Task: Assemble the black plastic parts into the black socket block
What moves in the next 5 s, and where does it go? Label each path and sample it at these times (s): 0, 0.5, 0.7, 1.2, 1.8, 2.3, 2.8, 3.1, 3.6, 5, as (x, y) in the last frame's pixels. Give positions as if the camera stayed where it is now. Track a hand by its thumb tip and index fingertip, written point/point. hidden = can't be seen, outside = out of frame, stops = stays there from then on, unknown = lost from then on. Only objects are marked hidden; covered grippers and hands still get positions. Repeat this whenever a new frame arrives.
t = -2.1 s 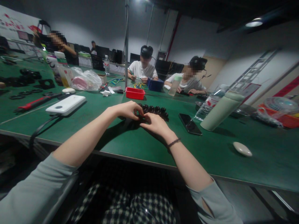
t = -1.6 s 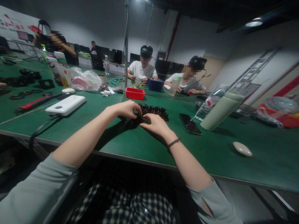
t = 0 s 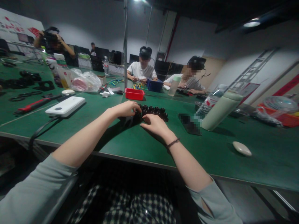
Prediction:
left hand: (132, 112)/(140, 113) (134, 113)/(140, 111) (134, 113)/(139, 110) (135, 113)/(138, 109) (134, 112)/(136, 110) (134, 111)/(135, 110) (129, 106)/(130, 104) (125, 105)/(126, 104) (127, 108)/(122, 106) (126, 109)/(121, 107)

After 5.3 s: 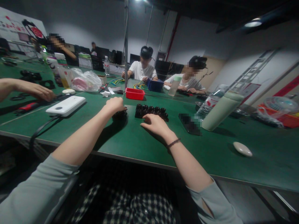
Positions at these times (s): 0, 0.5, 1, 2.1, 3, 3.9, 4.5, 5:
left hand: (126, 110)/(122, 108) (126, 111)/(123, 109) (127, 111)/(124, 108) (128, 110)/(126, 109) (130, 111)/(128, 110) (134, 109)/(132, 108) stops
right hand: (141, 124)/(142, 119) (141, 125)/(142, 120) (141, 124)/(142, 119) (138, 126)/(136, 120) (132, 128)/(125, 121) (133, 128)/(129, 121) stops

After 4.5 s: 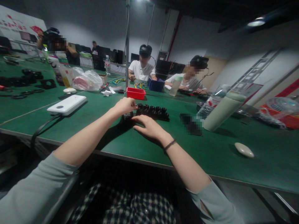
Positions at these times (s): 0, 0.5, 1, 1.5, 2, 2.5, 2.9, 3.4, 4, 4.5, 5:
left hand: (136, 108)/(134, 108) (137, 108)/(135, 108) (138, 107)/(136, 108) (138, 108)/(136, 109) (138, 107)/(135, 108) (138, 107)/(136, 107) (138, 106)/(136, 107) (138, 105)/(135, 105) (140, 103)/(137, 105) (142, 102)/(138, 105) (144, 104)/(140, 106)
right hand: (134, 128)/(130, 121) (134, 128)/(131, 120) (134, 128)/(131, 120) (134, 128)/(131, 120) (134, 128)/(131, 120) (134, 128)/(131, 120) (134, 128)/(132, 120) (135, 127)/(132, 119) (136, 126)/(134, 120) (137, 124)/(136, 116) (139, 119)/(138, 118)

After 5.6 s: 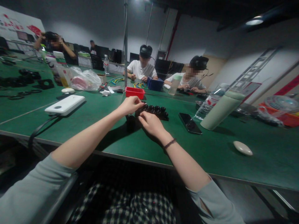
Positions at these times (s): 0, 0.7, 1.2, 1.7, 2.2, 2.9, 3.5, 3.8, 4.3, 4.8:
black plastic frame piece: (133, 114) (131, 115) (130, 116) (130, 117) (130, 117) (129, 117) (130, 117) (131, 118) (132, 119) (134, 121)
left hand: (143, 104)/(140, 106) (136, 105)/(134, 104) (135, 107)/(132, 106) (132, 109)/(130, 108) (130, 113)/(129, 110) (131, 112)/(129, 110) (136, 110)/(127, 115) (134, 109)/(127, 114) (135, 110)/(127, 116) (134, 118)/(128, 119)

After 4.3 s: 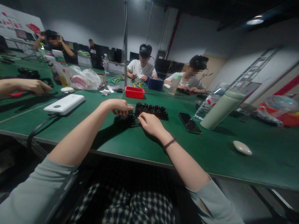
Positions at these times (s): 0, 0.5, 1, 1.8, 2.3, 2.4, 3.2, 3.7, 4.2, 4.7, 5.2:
left hand: (135, 110)/(126, 115) (133, 117)/(128, 119) (132, 118)/(129, 119) (139, 114)/(132, 117) (135, 117)/(131, 117) stops
right hand: (139, 118)/(139, 121) (139, 118)/(139, 121) (139, 118)/(139, 121) (139, 117)/(139, 121) (140, 117)/(140, 120) (140, 117)/(140, 120) (140, 117)/(140, 120) (139, 118)/(137, 116) (139, 119)/(136, 118) (135, 123)/(135, 118) (135, 122)/(136, 118)

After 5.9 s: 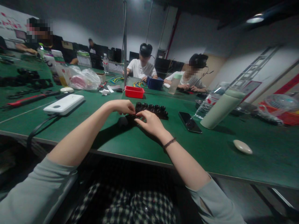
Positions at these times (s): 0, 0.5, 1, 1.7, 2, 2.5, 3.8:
left hand: (133, 115)/(133, 116) (132, 115)/(132, 116) (132, 115)/(132, 117) (132, 115)/(132, 117) (133, 115)/(131, 118) (136, 120)/(132, 119) (129, 126)/(134, 119)

